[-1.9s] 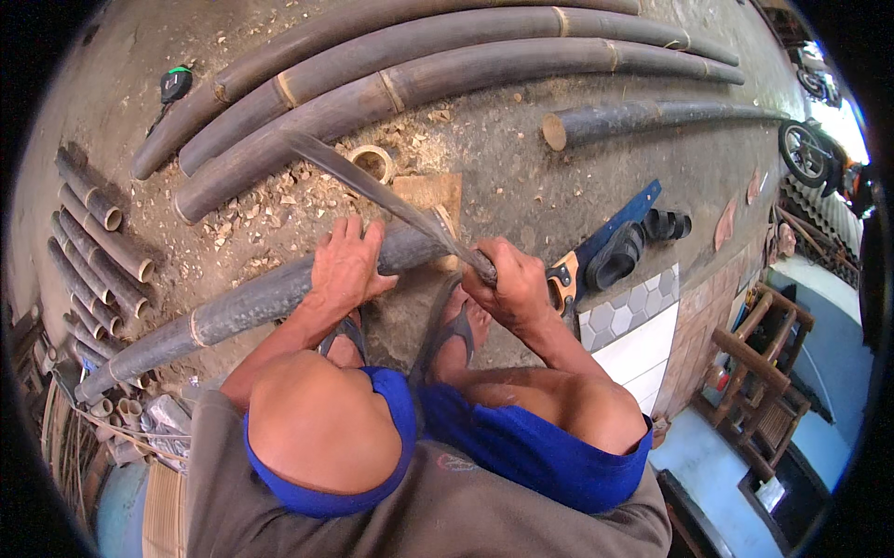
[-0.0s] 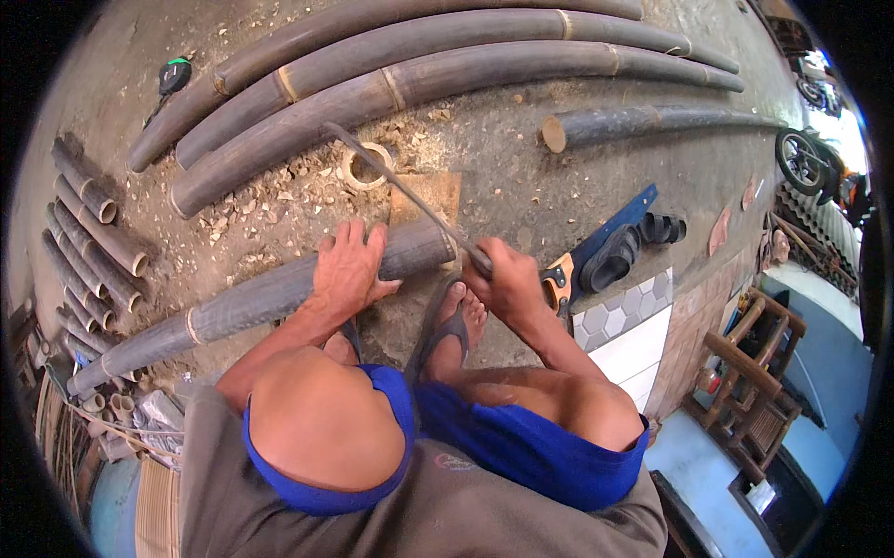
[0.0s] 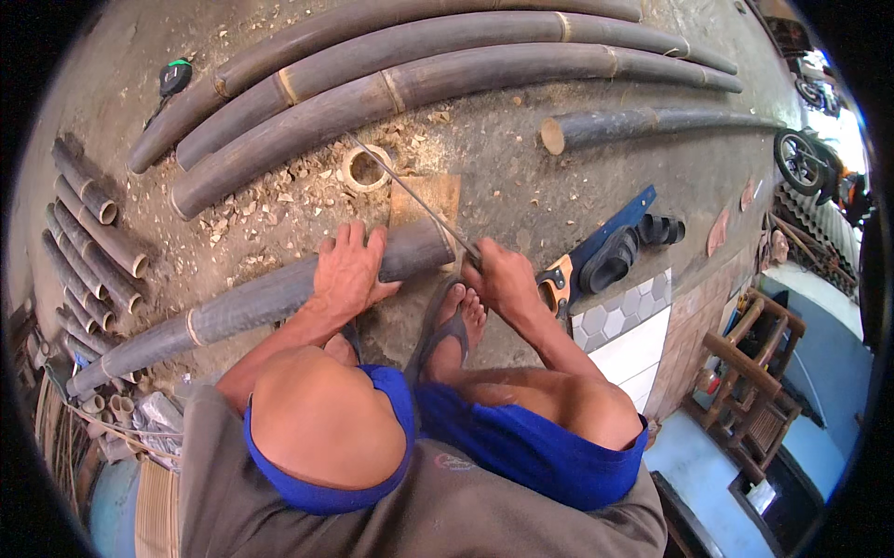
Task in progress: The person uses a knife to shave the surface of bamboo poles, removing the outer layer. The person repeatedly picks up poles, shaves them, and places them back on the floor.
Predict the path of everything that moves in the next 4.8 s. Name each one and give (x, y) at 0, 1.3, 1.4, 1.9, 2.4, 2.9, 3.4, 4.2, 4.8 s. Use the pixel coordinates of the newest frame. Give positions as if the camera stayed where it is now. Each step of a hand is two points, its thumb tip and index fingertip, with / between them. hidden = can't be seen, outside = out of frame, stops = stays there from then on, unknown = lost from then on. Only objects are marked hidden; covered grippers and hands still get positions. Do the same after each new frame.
long knife: (419, 201) (441, 203) (423, 191) (416, 196) (429, 194) (432, 222) (440, 203) (419, 201) (421, 190)

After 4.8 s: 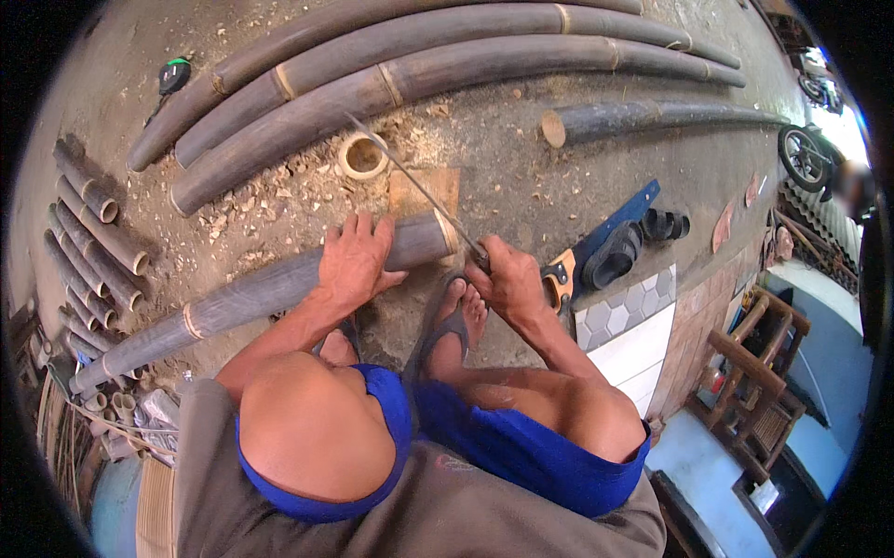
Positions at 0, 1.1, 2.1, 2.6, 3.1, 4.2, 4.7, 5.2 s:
long knife: (420, 190) (438, 213) (426, 202) (432, 203) (450, 201) (426, 171) (447, 176) (427, 177)

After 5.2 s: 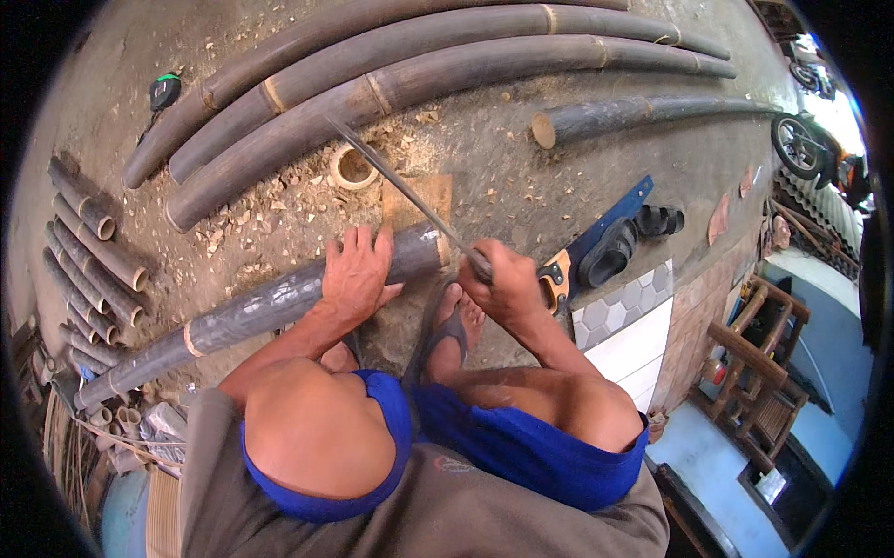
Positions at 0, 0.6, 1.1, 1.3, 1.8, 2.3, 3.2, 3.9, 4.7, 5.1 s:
long knife: (412, 197) (447, 211) (485, 185) (478, 179) (453, 177) stops
dark gray bamboo pole: (235, 321) (225, 327) (204, 337) (212, 323) (200, 327) (214, 326) (195, 292) (154, 171) (161, 60) (182, 19)
left hand: (393, 290)/(383, 232) (399, 290)/(385, 233) (386, 275)/(356, 237) (302, 268)/(272, 249) (183, 322)/(180, 354) (187, 336)/(203, 314) (189, 275)/(204, 259) (210, 113)/(236, 106) (186, 57)/(217, 42) (207, 179)/(177, 172)
right hand: (456, 267)/(473, 254) (461, 259)/(474, 248) (489, 228)/(502, 223) (492, 220)/(512, 196) (411, 273)/(391, 217) (448, 277)/(425, 225) (524, 269)/(525, 211) (584, 253)/(611, 204) (578, 53)/outside outside

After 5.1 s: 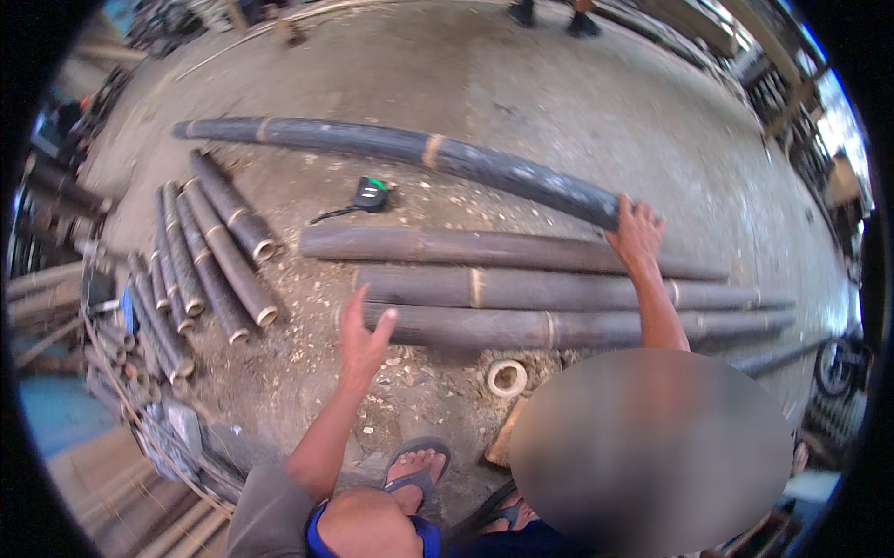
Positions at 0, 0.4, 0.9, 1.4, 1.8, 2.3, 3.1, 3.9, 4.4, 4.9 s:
long knife: (565, 410) (565, 410) (565, 410) (565, 410) (565, 410) (550, 427) (608, 416) (601, 409) (593, 409) (611, 404)
dark gray bamboo pole: (430, 151) (456, 159) (462, 162) (454, 160) stops
long gray-brown bamboo pole: (580, 329) (580, 329) (580, 329) (580, 329) (580, 329) (604, 335) (609, 411) (629, 418) stops
left hand: (392, 316)/(364, 286) (414, 325)/(390, 287) (409, 319)/(384, 283) (416, 316)/(392, 277) (426, 325)/(408, 283) (403, 346)/(415, 299) (411, 439)/(423, 386) (430, 452)/(440, 405) (429, 450)/(437, 401) (429, 448)/(437, 397)
right hand: (610, 235)/(622, 194) (577, 231)/(595, 202) (570, 226)/(592, 197) (600, 283)/(621, 256) (580, 416)/(600, 382) (545, 460)/(568, 443) (578, 453)/(578, 452) (590, 443)/(579, 446) (585, 433)/(571, 446) (582, 433)/(569, 444)

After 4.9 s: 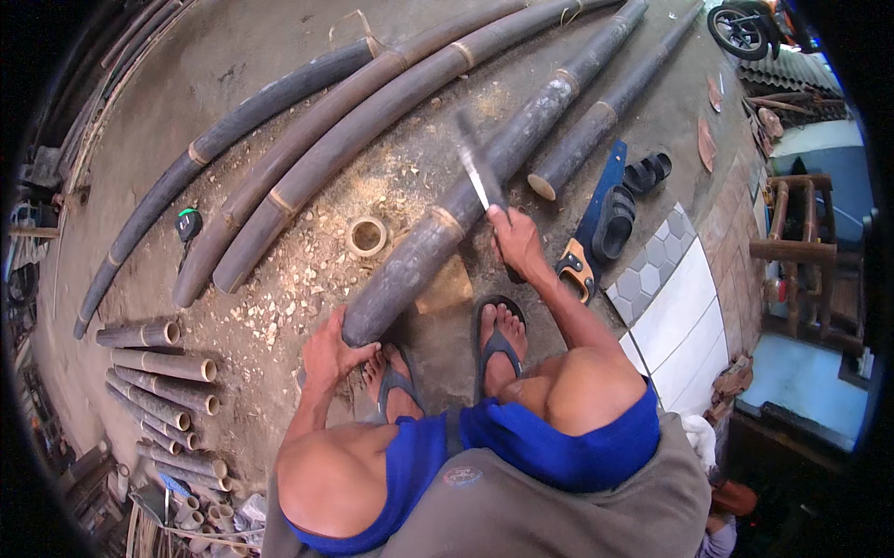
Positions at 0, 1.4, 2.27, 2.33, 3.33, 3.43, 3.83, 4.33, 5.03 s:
long knife: (482, 179) (471, 191) (444, 227) (442, 224) (469, 191) (438, 223) (442, 205) (418, 256) (485, 176)
long gray-brown bamboo pole: (489, 173) (488, 177) (481, 190) (480, 186) (490, 180) (481, 184) (481, 181) (474, 182) (485, 182)
left hand: (373, 353)/(343, 309) (378, 362)/(349, 317) (374, 362)/(350, 320) stops
right hand: (479, 224)/(487, 244) (487, 226)/(493, 248) (471, 259)/(487, 270) (475, 250)/(492, 261) (476, 239)/(489, 253) (469, 257)/(484, 267) (478, 233)/(491, 245) (468, 261)/(483, 266) (482, 232)/(491, 249)

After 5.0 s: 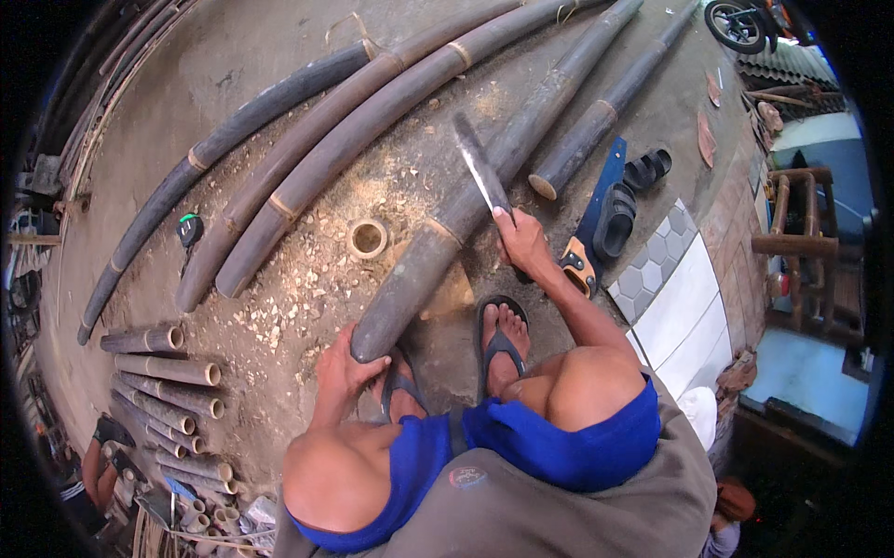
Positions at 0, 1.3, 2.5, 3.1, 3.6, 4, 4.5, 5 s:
long knife: (485, 177) (427, 267) (422, 240) (457, 207) (407, 274) (472, 189) (408, 269) (421, 244)
long gray-brown bamboo pole: (485, 183) (478, 190) (477, 183) (483, 183) (460, 190) (475, 175) (460, 188) (473, 185)
right hand: (483, 233)/(493, 249) (466, 268)/(473, 270) (464, 255)/(477, 265) (486, 233)/(496, 250) (462, 273)/(477, 276) (474, 234)/(481, 248) (456, 273)/(470, 278) (461, 271)/(475, 277)

